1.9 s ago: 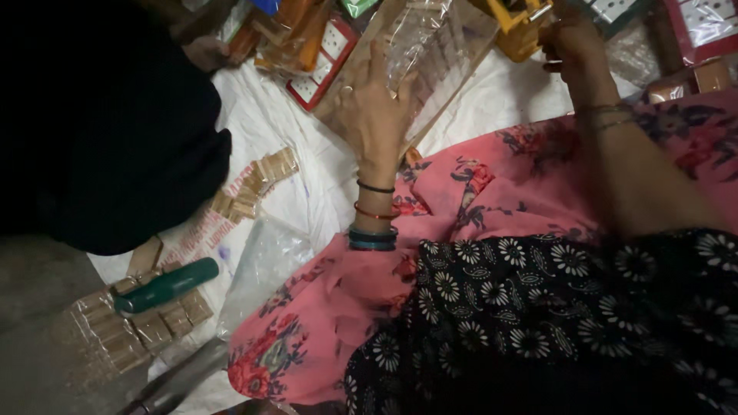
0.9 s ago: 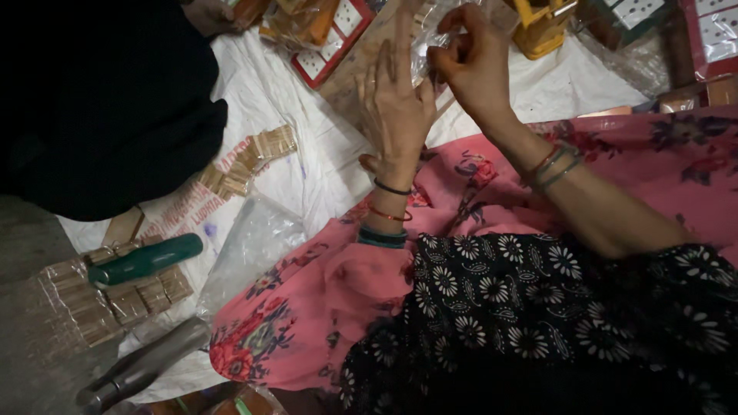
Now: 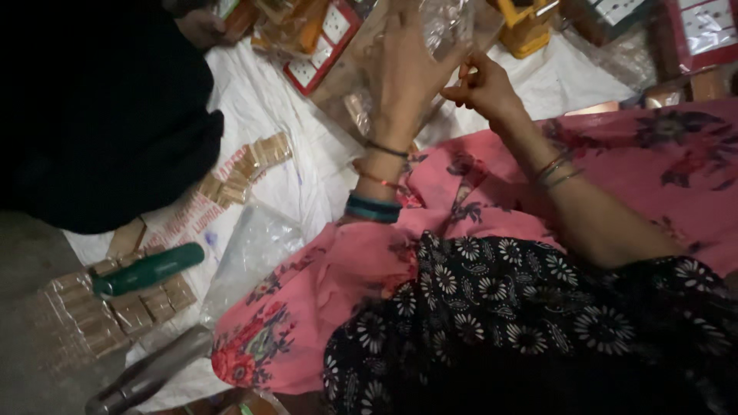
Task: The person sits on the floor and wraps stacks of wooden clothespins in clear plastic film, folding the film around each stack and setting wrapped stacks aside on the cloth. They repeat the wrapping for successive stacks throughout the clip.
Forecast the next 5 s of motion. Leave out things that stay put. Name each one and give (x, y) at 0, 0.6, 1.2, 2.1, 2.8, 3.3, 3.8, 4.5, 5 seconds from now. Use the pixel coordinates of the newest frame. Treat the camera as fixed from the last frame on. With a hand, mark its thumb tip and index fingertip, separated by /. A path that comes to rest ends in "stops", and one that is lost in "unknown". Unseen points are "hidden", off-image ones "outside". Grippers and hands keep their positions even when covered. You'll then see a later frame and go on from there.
plastic-wrapped stack of wooden clothespins: (409, 71) (416, 47) (383, 70) (397, 58) (385, 72) stops
left hand: (460, 43)/outside (472, 5)/outside (433, 22)/outside (449, 57)/outside (422, 29)/(415, 20) (452, 54)/(422, 8) (447, 58)/(424, 20) (440, 45)/(422, 7) (436, 38)/outside
right hand: (444, 87)/(463, 74) (463, 51)/(477, 10) (419, 76)/(417, 12) (450, 52)/outside (451, 66)/(448, 18) outside unknown

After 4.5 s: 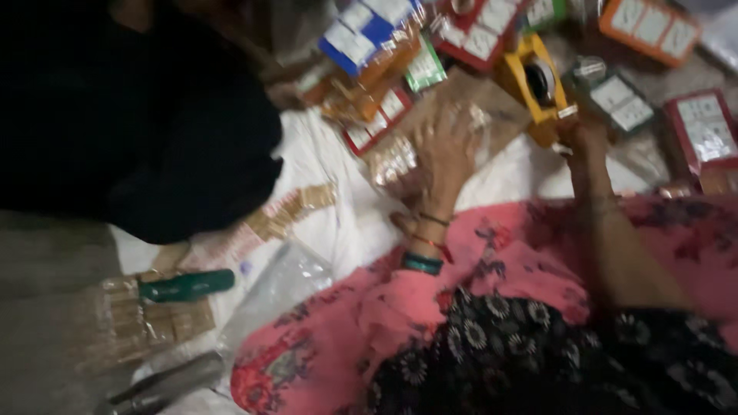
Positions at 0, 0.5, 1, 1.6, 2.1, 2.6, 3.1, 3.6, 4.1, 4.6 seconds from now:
plastic-wrapped stack of wooden clothespins: (430, 146) (430, 148) (432, 156) (436, 144) (433, 136) (438, 136) (444, 135) (447, 131) (444, 145) (410, 160)
left hand: (479, 132)/(467, 103) (476, 126)/(448, 94) (477, 123)/(442, 81) (477, 114)/(459, 65) (476, 107)/(458, 79) (483, 103)/(470, 83) (477, 108)/(468, 85) (446, 157)/(406, 125) (420, 167)/(380, 153) (480, 181)/(457, 149)
right hand: (553, 107)/(554, 99) (532, 122)/(534, 118) (473, 96)/(474, 97) (466, 89)/(474, 75) (457, 90)/(453, 72) (475, 90)/(472, 74) (478, 101)/(490, 84) (496, 121)/(501, 82) (480, 158)/(478, 142) (435, 194)/(434, 160)

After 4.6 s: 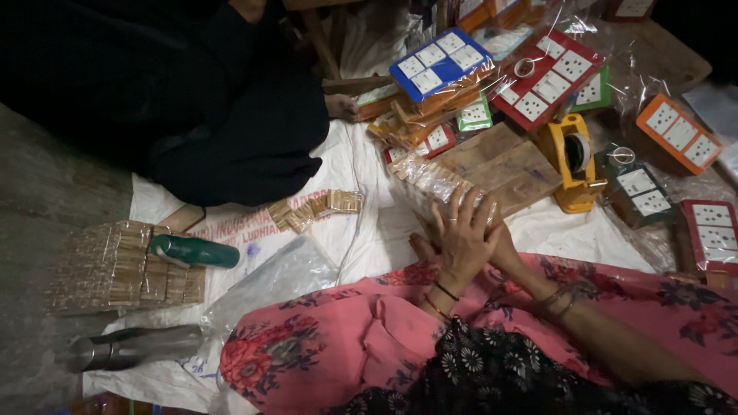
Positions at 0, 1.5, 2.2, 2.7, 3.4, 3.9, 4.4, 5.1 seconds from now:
plastic-wrapped stack of wooden clothespins: (444, 193) (420, 201) (418, 199) (419, 197) (422, 184) (424, 180) stops
left hand: (504, 229)/(492, 193) (459, 239)/(442, 208) (450, 234)/(433, 206) (467, 243)/(438, 207) (471, 227)/(443, 198) (472, 221)/(446, 195) (479, 225)/(447, 196) (468, 215)/(442, 187)
right hand: (458, 229)/(465, 198) (614, 205)/(625, 203) (602, 204)/(603, 204) unknown

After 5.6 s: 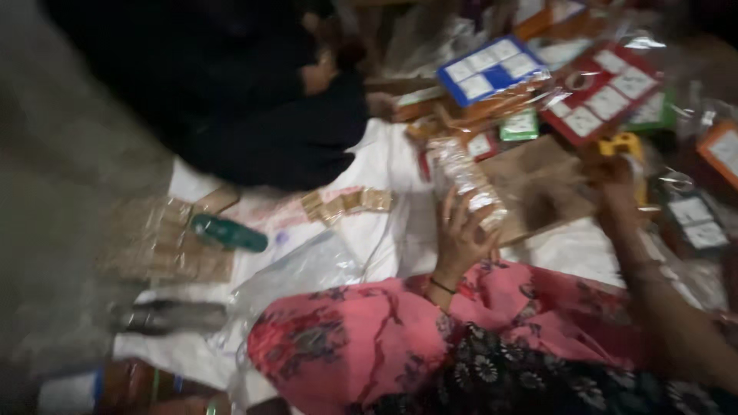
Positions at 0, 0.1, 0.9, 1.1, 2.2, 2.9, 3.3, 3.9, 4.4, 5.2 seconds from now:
plastic-wrapped stack of wooden clothespins: (464, 184) (464, 183) (463, 184) (463, 184) (463, 184) (474, 197) (477, 203) (476, 202) (460, 185) (465, 188)
left hand: (497, 230)/(490, 207) (498, 227)/(491, 205) (498, 228)/(486, 204) (498, 228)/(486, 205) (494, 227)/(484, 204) (518, 260)/(483, 211) (518, 264)/(483, 211) (501, 235)/(482, 214) (499, 236)/(474, 198) (450, 209)/(437, 189)
right hand: (582, 161)/(582, 152) (637, 152)/(644, 146) (636, 184)/(633, 178) (637, 182)/(635, 176) (598, 205)/(595, 202) (565, 244)/(535, 233) (534, 253)/(515, 239) (495, 232)/(495, 224) (479, 205)/(491, 193) (463, 245)/(489, 208)

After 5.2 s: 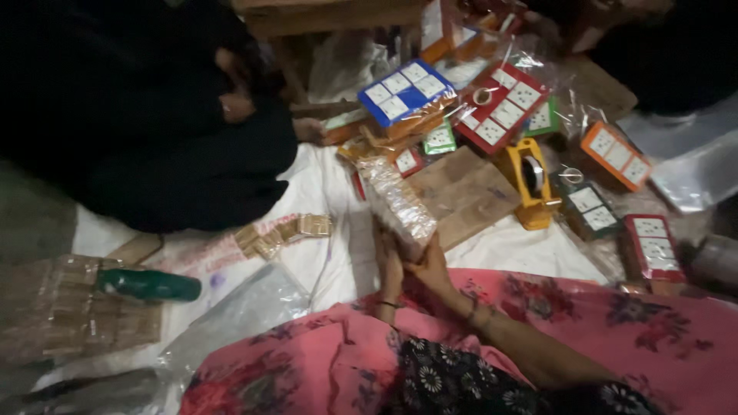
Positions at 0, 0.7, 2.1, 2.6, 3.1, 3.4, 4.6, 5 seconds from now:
plastic-wrapped stack of wooden clothespins: (397, 205) (430, 238) (451, 225) (447, 220) (444, 217) (442, 217) (432, 222) (415, 228)
left hand: (384, 228)/(371, 209) (437, 253)/(392, 215) (438, 249)/(402, 220) (430, 245)/(395, 217) (428, 242)/(393, 215) (427, 243)/(394, 215) (435, 246)/(409, 200) (465, 237)/(453, 188)
right hand: (402, 260)/(421, 221) (467, 253)/(458, 217) (470, 241)/(466, 201) (464, 233)/(460, 224) (460, 232)/(455, 221) (460, 231)/(456, 219) (448, 245)/(446, 232) (443, 247)/(438, 231)

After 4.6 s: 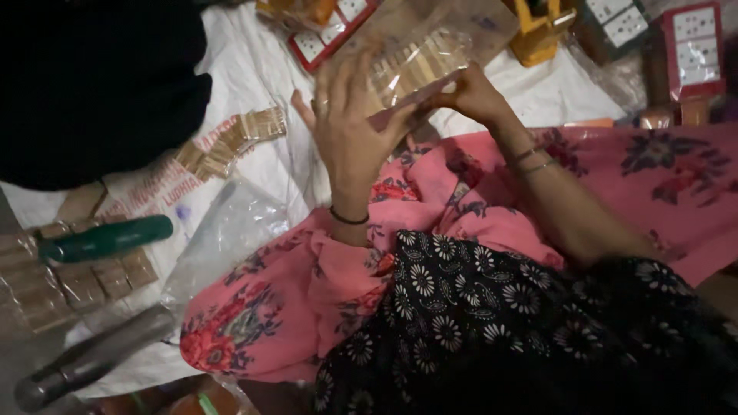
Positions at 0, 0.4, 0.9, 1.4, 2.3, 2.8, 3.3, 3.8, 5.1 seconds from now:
plastic-wrapped stack of wooden clothespins: (401, 78) (383, 90) (382, 87) (375, 84) (374, 81) (370, 82) (376, 69) (375, 60) (376, 67)
left hand: (409, 111)/(361, 55) (445, 89)/(421, 20) (431, 48)/(422, 31) (431, 2)/outside (419, 78)/(383, 35) (422, 62)/(385, 33) (423, 45)/(387, 8) (408, 17)/(403, 10) (423, 44)/(406, 11)
right hand: (427, 102)/(423, 86) (423, 104)/(414, 84) (417, 107)/(411, 92) (411, 97)/(412, 70) (436, 75)/(426, 21) (414, 28)/(415, 0) outside outside (422, 11)/(416, 4)

